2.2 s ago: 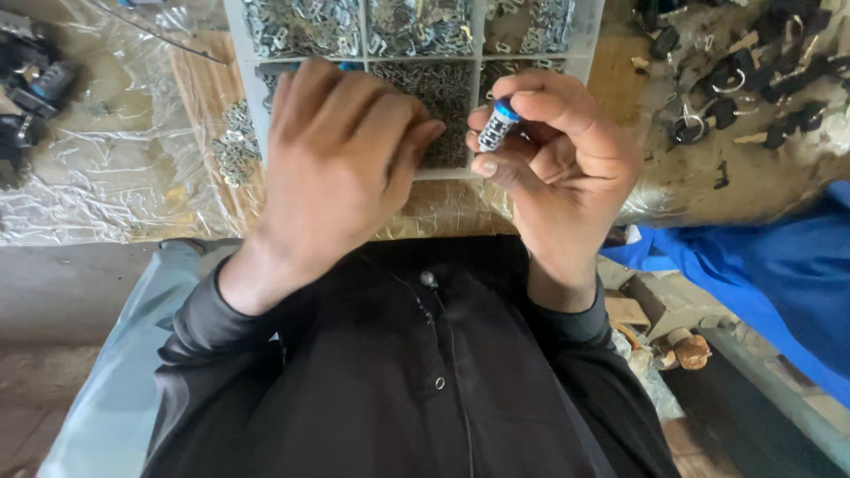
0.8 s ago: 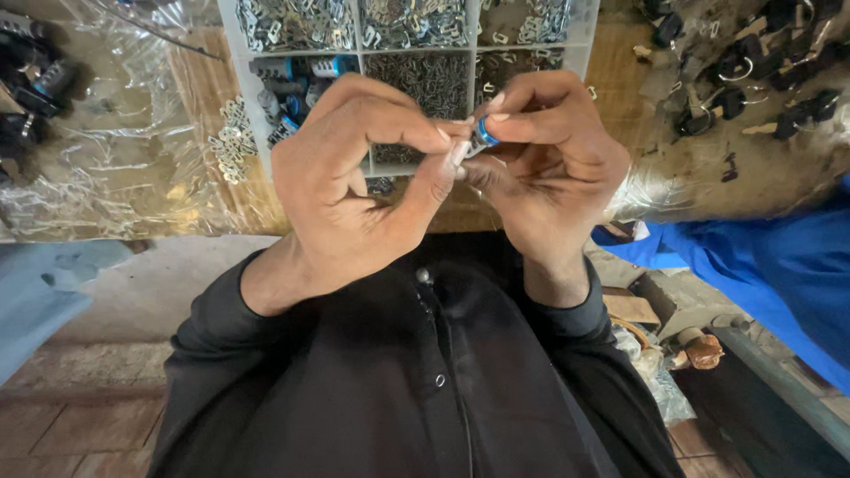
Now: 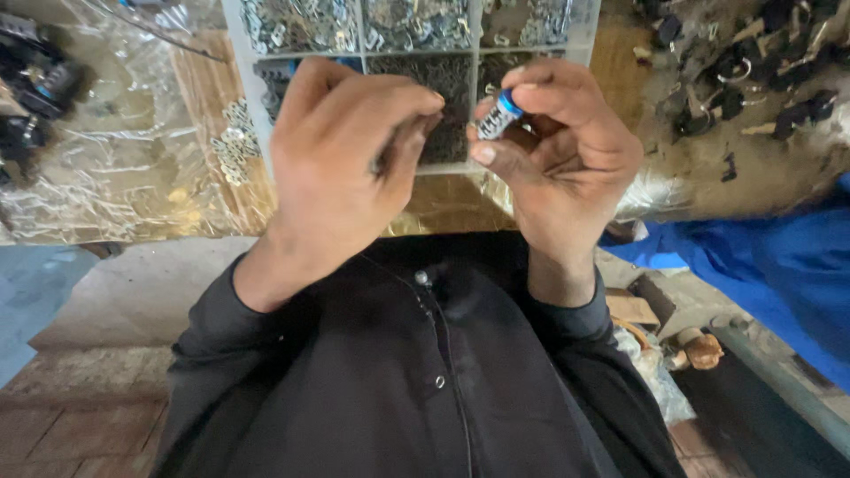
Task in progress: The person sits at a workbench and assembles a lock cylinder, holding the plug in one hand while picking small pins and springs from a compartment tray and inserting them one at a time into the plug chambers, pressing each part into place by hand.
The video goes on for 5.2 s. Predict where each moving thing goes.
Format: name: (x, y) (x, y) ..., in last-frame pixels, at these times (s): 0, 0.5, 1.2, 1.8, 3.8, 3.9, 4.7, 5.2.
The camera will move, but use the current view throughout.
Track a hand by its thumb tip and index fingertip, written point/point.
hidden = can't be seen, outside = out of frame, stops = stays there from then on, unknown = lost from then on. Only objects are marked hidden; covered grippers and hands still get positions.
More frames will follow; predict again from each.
grey lock plug with blue cap: (498, 117) (482, 133) (490, 116) (495, 114) (536, 271) (536, 270) (682, 273) (626, 213)
pair of black-headed keys on a ring: hidden hidden hidden hidden hidden hidden (624, 231) (578, 197)
left hand: (430, 112)/(434, 93) (451, 137)/(428, 128) (443, 130)/(432, 112) (414, 116)/(434, 96) (643, 182)/(664, 169) unknown
right hand: (475, 144)/(517, 104) (461, 151)/(498, 132) (471, 143)/(514, 105) (473, 139)/(515, 104) (522, 283)/(549, 266) (521, 282)/(547, 265) (641, 273)/(706, 257) (602, 228)/(654, 201)

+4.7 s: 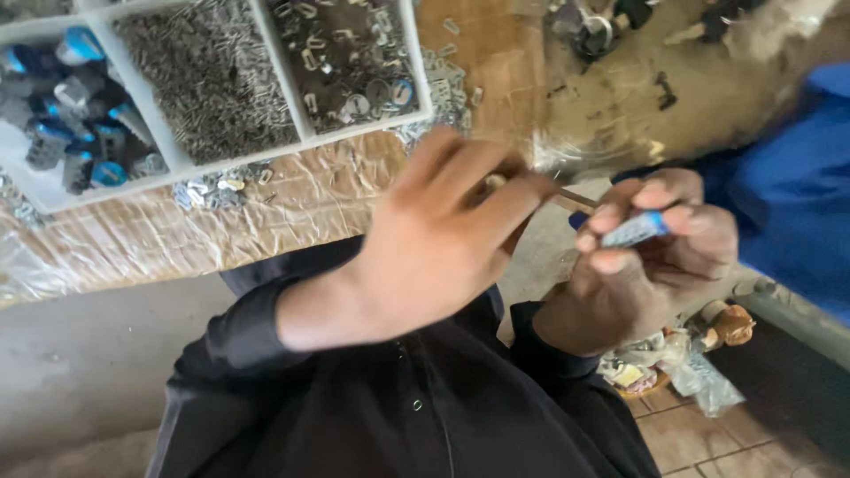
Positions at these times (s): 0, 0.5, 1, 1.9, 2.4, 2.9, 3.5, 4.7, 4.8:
grey lock plug with blue cap: (634, 230) (556, 174) (413, 277) (266, 308) (379, 279) (408, 277) (364, 304) (372, 292) (373, 282)
pair of black-headed keys on a ring: (538, 190) (479, 162) stops
left hand: (484, 222)/(509, 195) (357, 227)/(368, 216) (270, 266)/(268, 249) (171, 288)/(157, 299) (233, 271)/(247, 268) (200, 249)/(193, 248) (307, 240)/(281, 195) (247, 271)/(255, 263) (243, 288)/(254, 271)
right hand: (586, 242)/(656, 203) (532, 199)/(584, 151) (416, 305)/(422, 255) (273, 340)/(261, 291) (369, 312)/(378, 260) (399, 308)/(409, 258) (363, 324)/(367, 277) (368, 321)/(373, 266) (369, 316)/(373, 257)

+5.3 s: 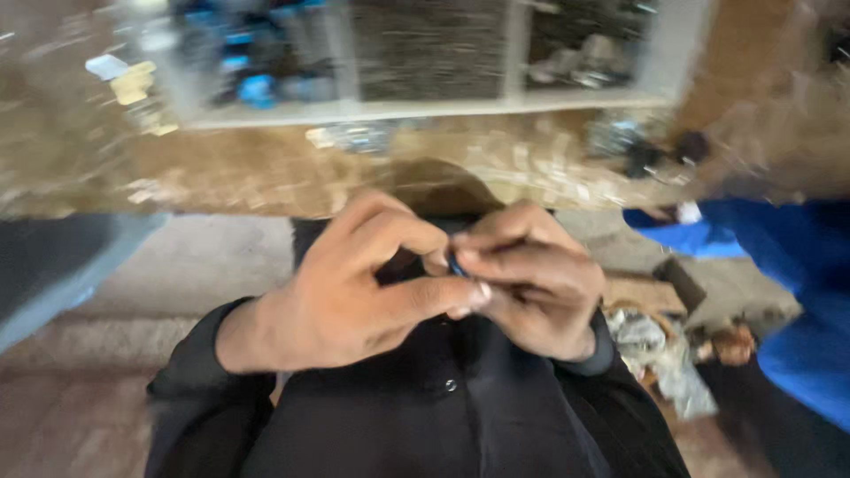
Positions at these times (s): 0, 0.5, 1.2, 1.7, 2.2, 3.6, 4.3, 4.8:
grey lock plug with blue cap: (457, 267) (414, 281) (506, 261) (453, 284) (485, 266) (482, 256) (494, 276) (509, 269)
left hand: (449, 301)/(457, 286) (296, 213)/(250, 173) (475, 271)/(488, 269) (442, 284)/(448, 235) (428, 208)/(424, 147) (435, 279)/(441, 276) (425, 231)/(433, 194) (463, 275)/(492, 271)
right hand: (459, 293)/(467, 258) (416, 301)/(417, 258) (497, 294)/(515, 240) (455, 315)/(461, 276) (481, 301)/(502, 254) (475, 290)/(494, 238) (487, 302)/(505, 260) (507, 290)/(522, 247)

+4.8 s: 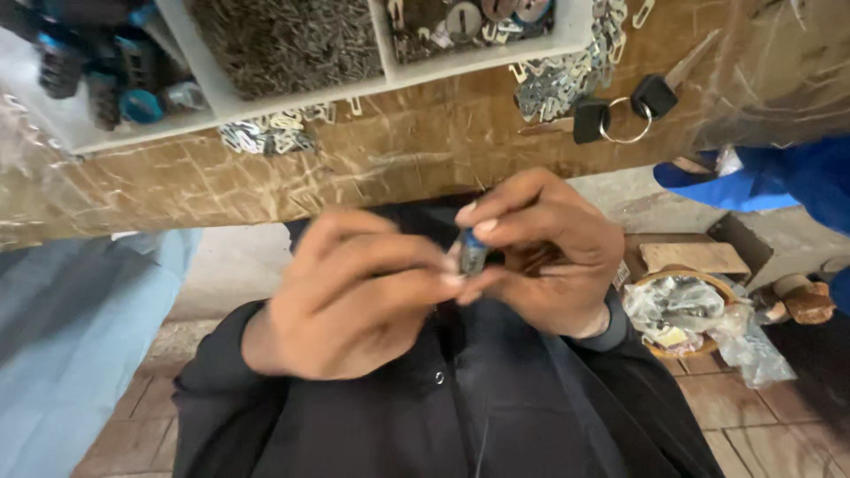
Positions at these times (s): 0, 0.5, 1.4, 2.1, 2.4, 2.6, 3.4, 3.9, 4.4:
grey lock plug with blue cap: (471, 254) (485, 263) (502, 249) (404, 305) (456, 271) (476, 246) (429, 278) (470, 261) (497, 267)
left hand: (417, 265)/(434, 261) (465, 231)/(486, 179) (390, 232)/(404, 214) (379, 327)/(382, 272) (390, 188)/(372, 119) (332, 230)/(338, 213) (410, 304)/(401, 265) (462, 282)/(458, 264) (482, 278)/(494, 261)
right hand: (473, 276)/(484, 229) (471, 303)/(491, 248) (491, 288)/(517, 227) (421, 339)/(410, 285) (462, 310)/(462, 242) (473, 291)/(481, 221) (440, 326)/(436, 249) (474, 312)/(479, 240) (503, 310)/(513, 242)

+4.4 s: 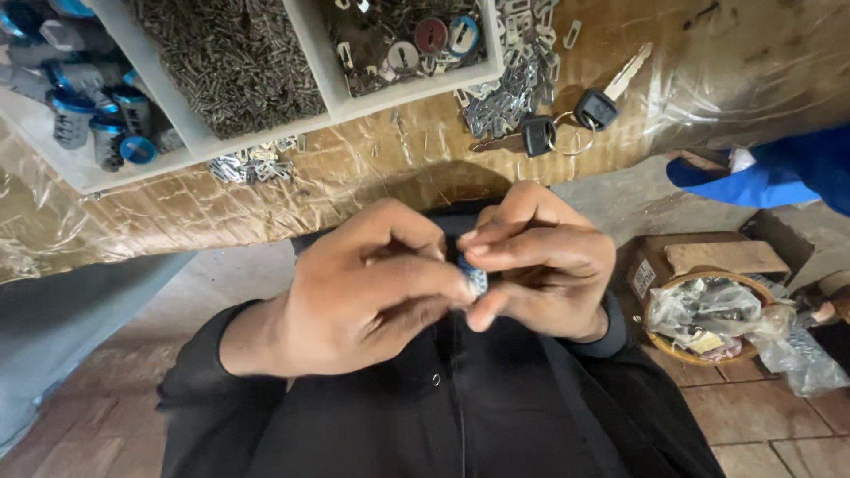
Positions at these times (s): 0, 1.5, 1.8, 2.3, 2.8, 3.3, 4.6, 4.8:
grey lock plug with blue cap: (473, 276) (399, 191) (404, 189) (393, 251) (285, 308) hidden hidden hidden
pair of black-headed keys on a ring: (568, 127) (363, 223) (371, 229) (374, 261) hidden hidden hidden hidden
left hand: (458, 287)/(463, 271) (383, 223)/(377, 212) (380, 236)/(380, 217) (366, 279)/(357, 262) (289, 361)/(233, 303) (122, 113)/(78, 97) (224, 18)/outside (222, 42)/(152, 2)
right hand: (482, 318)/(487, 252) (429, 201)/(402, 181) (417, 199)/(405, 176) (374, 264)/(403, 225) (319, 299)/(337, 251) outside (306, 42)/outside (314, 58)/outside

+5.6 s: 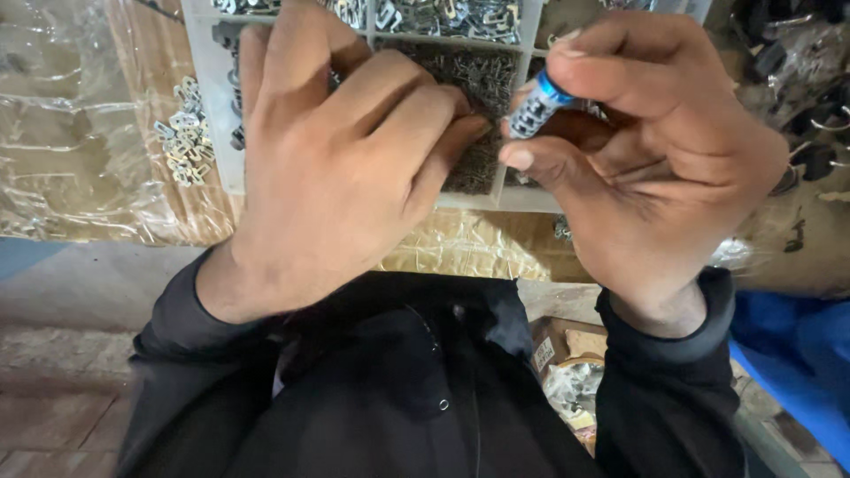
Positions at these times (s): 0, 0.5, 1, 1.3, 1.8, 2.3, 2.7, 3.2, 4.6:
grey lock plug with blue cap: (537, 106) (527, 150) (528, 138) (557, 95) (532, 139) (547, 124) (535, 148) (539, 157) (551, 115)
left hand: (461, 127)/(444, 110) (477, 155)/(473, 139) (485, 158)/(479, 131) (487, 113)/(482, 77) (451, 134)/(461, 120) (451, 146)/(449, 139) (484, 173)/(472, 143) (469, 156)/(459, 146) (452, 121)/(457, 95)
right hand: (515, 149)/(565, 73) (518, 178)/(557, 117) (515, 170)/(549, 112) (532, 135)/(582, 73) (526, 157)/(560, 93) (536, 148)/(580, 84) (520, 174)/(561, 123) (516, 188)/(567, 132) (544, 140)/(598, 79)

